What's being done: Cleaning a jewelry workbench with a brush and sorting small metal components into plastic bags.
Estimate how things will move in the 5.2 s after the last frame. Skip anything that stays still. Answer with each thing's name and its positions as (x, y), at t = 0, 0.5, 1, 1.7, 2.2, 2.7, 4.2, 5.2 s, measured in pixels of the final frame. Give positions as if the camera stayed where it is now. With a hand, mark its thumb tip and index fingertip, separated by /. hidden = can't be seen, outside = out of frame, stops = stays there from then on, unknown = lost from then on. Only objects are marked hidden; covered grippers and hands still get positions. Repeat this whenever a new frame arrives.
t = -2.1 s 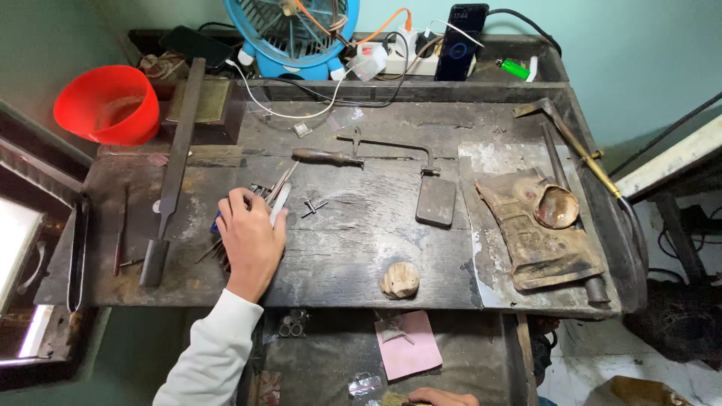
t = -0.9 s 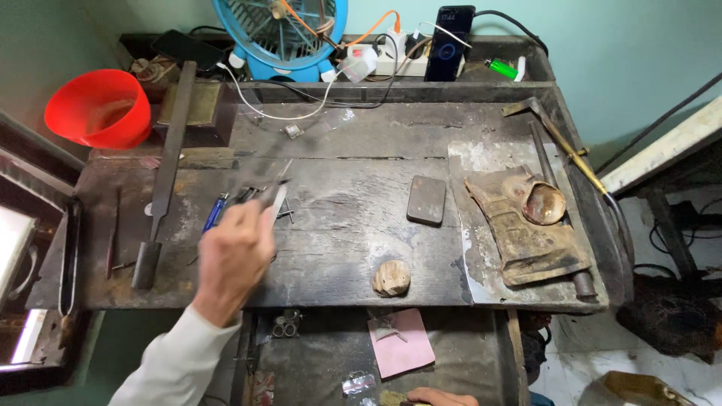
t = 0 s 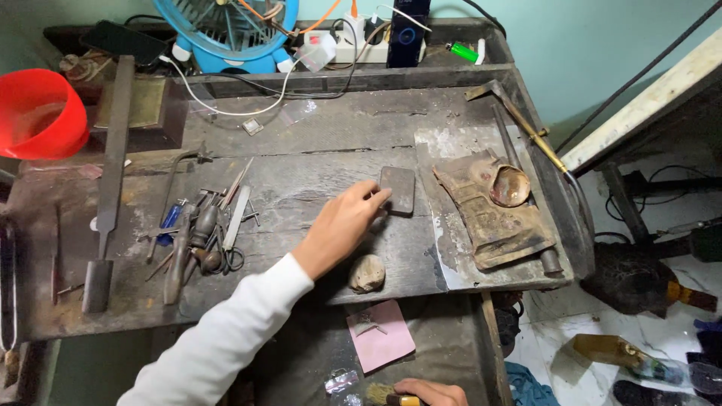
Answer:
yellow-handled brush: (393, 398) (389, 395) (395, 397) (303, 241) (294, 286) (306, 148) (403, 322) (511, 348)
scorched brown soldering pad: (494, 214) (494, 214) (494, 214) (494, 214) (494, 214) (494, 214) (494, 214) (509, 201)
small round crucible: (510, 186) (510, 186) (510, 186) (510, 186) (510, 186) (510, 186) (510, 186) (522, 177)
left hand: (369, 211)/(386, 192) (335, 225)/(330, 221) (238, 236)/(254, 232) (310, 377)/(304, 334) (281, 357)/(279, 333) (341, 380)/(327, 324) (352, 346)/(340, 300) (481, 245)/(491, 223)
right hand: (401, 401)/(396, 392) (406, 401)/(394, 386) outside/(395, 392) (333, 255)/(309, 257) (320, 269)/(292, 288) (294, 149)/(314, 157) (446, 345)/(409, 315) (533, 375)/(525, 348)

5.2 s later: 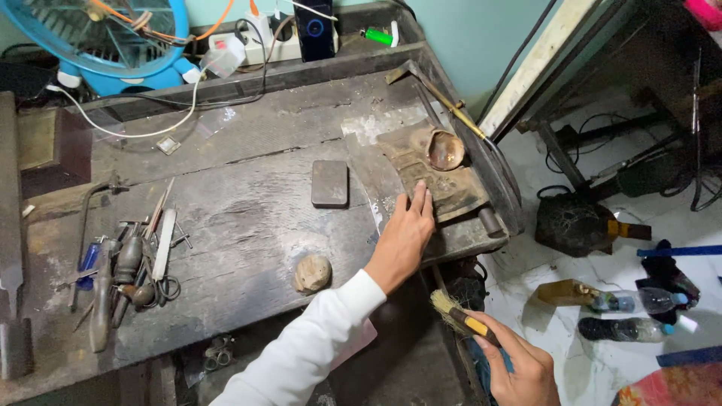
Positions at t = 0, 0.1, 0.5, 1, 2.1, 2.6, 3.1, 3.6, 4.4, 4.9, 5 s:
gray rectangular block: (329, 184) (329, 184) (329, 184) (329, 184) (231, 283) (231, 340) (226, 353) (223, 356) (235, 365) stops
yellow-handled brush: (460, 316) (457, 314) (442, 222) (354, 115) (329, 130) (338, 216) (348, 292) (356, 284) (297, 257) (281, 258) (305, 163)
left hand: (420, 223)/(427, 200) (422, 216)/(433, 192) (339, 202)/(359, 165) (270, 284)/(272, 240) (259, 307)/(187, 244) (259, 356)/(185, 308) (256, 367)/(180, 325) (255, 367)/(180, 333) (264, 376)/(196, 352) stops
right hand: (482, 336)/(472, 313) (481, 336)/(469, 311) (456, 237)/(457, 213) (354, 124)/(356, 119) (342, 140)/(331, 127) (347, 219)/(312, 219) (381, 301)/(342, 290) (381, 300)/(351, 304) (324, 257)/(305, 255) (302, 262)/(281, 261) (332, 170)/(295, 157)

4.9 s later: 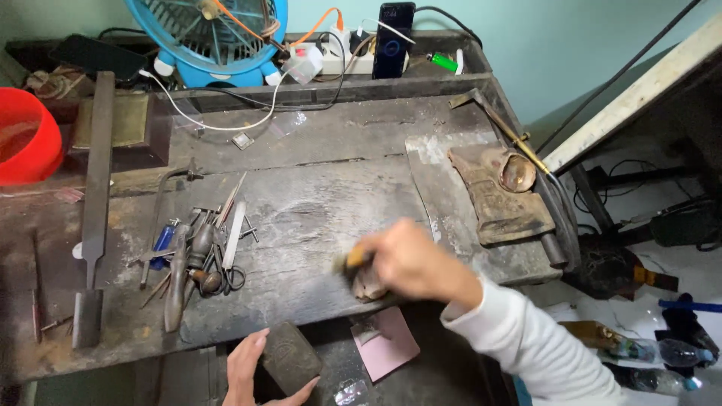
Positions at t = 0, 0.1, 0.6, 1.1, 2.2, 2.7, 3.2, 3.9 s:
gray rectangular block: (291, 356) (294, 357) (283, 357) (276, 357) (271, 355) (268, 356) (306, 380) (308, 369)
yellow-handled brush: (353, 261) (387, 172) (398, 225) (338, 251) (288, 221) (265, 260) (296, 310) (333, 287)
left hand: (316, 373)/(260, 340) (317, 376)/(265, 338) (312, 367)/(247, 344) (305, 368)/(237, 347) (303, 365)/(233, 345) (299, 364)/(226, 348) (330, 405)/(295, 363) (330, 404)/(298, 359)
right hand: (374, 266)/(351, 263) (412, 182)/(378, 165) (377, 246)/(373, 245) (357, 277)/(326, 265) (330, 231)/(294, 224) (280, 265)/(265, 266) (315, 299)/(292, 314) (337, 306)/(341, 295)

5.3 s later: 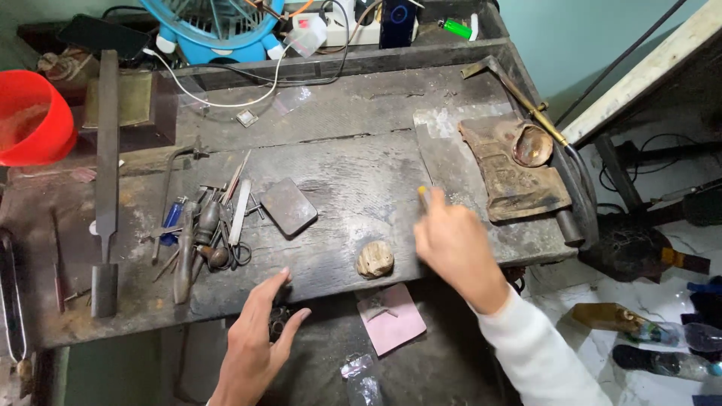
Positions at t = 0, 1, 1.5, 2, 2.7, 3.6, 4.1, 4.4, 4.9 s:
gray rectangular block: (289, 206) (297, 191) (264, 167) stops
yellow-handled brush: (424, 196) (382, 308) (439, 307) (486, 311) (464, 322) (358, 308) (305, 301) (290, 306) (331, 315)
workbench drawer: (375, 350) (375, 350) (375, 350) (375, 350) (372, 354) (379, 388) stops
small bag of silver components: hidden hidden hidden hidden (272, 336) (287, 356) (278, 401) (280, 400) (275, 334)
left hand: (306, 313)/(287, 273) (311, 222)/(292, 141) (270, 207)/(259, 136) unknown
right hand: (429, 219)/(431, 206) (390, 338)/(389, 301) (446, 331)/(446, 296) (501, 310)/(492, 297) (479, 328)/(478, 313) (409, 289)/(408, 288) (330, 320)/(316, 314) (305, 323)/(290, 309) (350, 322)/(326, 303)

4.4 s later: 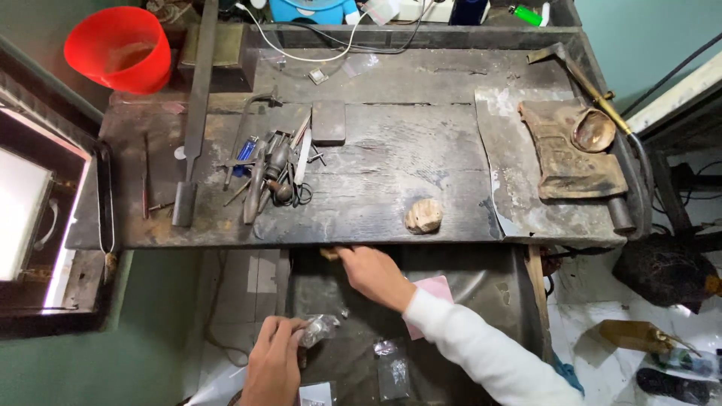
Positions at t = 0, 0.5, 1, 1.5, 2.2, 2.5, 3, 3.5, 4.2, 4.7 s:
yellow-handled brush: (334, 253) (371, 266) (375, 276) (432, 298) (437, 308) (391, 325) (459, 294) (468, 309) (440, 284) (484, 305)
larger clear zip bag: (391, 369) (391, 369) (391, 369) (391, 369) (391, 369) (391, 369) (391, 369) (392, 375) (383, 289) (304, 112)
small bag of silver components: (319, 329) (322, 271) hidden hidden hidden hidden hidden hidden hidden hidden
small clear zip bag: (328, 329) (328, 329) (328, 329) (328, 329) (328, 329) (328, 329) (344, 282) hidden hidden hidden
small bag with white insert: (316, 396) (316, 396) (316, 396) (316, 396) (355, 330) (372, 301) (347, 254) stops
left hand: (295, 332)/(305, 327) (312, 272)/(316, 265) (312, 340)/(313, 311) (315, 295)/(312, 276) (321, 387)/(315, 383) (361, 316)/(357, 308) (340, 288)/(338, 280) (387, 354)/(389, 342) (369, 279)/(383, 260) (316, 181)/(319, 174)
right hand: (346, 271)/(334, 256) (388, 275)/(368, 254) (402, 290)/(372, 275) (458, 315)/(430, 285) (460, 328)/(438, 299) (403, 329)/(406, 306) (457, 300)/(467, 293) (468, 312)/(477, 298) (435, 293)/(444, 281) (481, 311)/(492, 307)

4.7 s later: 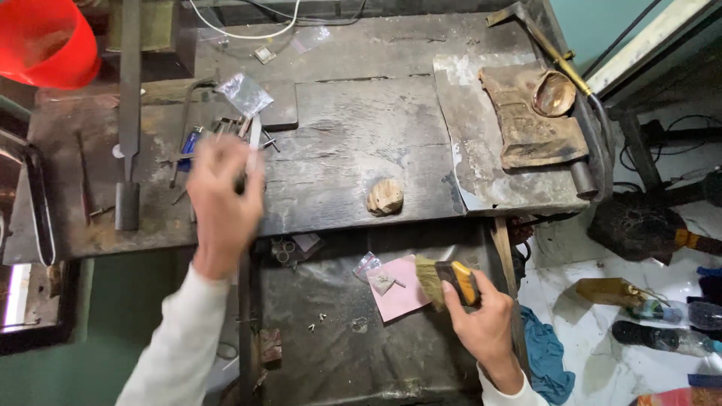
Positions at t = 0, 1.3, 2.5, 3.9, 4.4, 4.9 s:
yellow-handled brush: (448, 281) (325, 343) (317, 383) (337, 305) (340, 364) (369, 320)
left hand: (260, 169)/(261, 161) (280, 260)/(282, 257) (282, 290)/(291, 272) (273, 274)/(276, 264) (368, 267)/(372, 247) (365, 279)/(375, 251)
right hand: (445, 287)/(456, 282) (323, 360)/(333, 351) (323, 395)/(328, 378) (339, 326)/(340, 301) (349, 379)/(355, 365) (371, 345)/(378, 337)

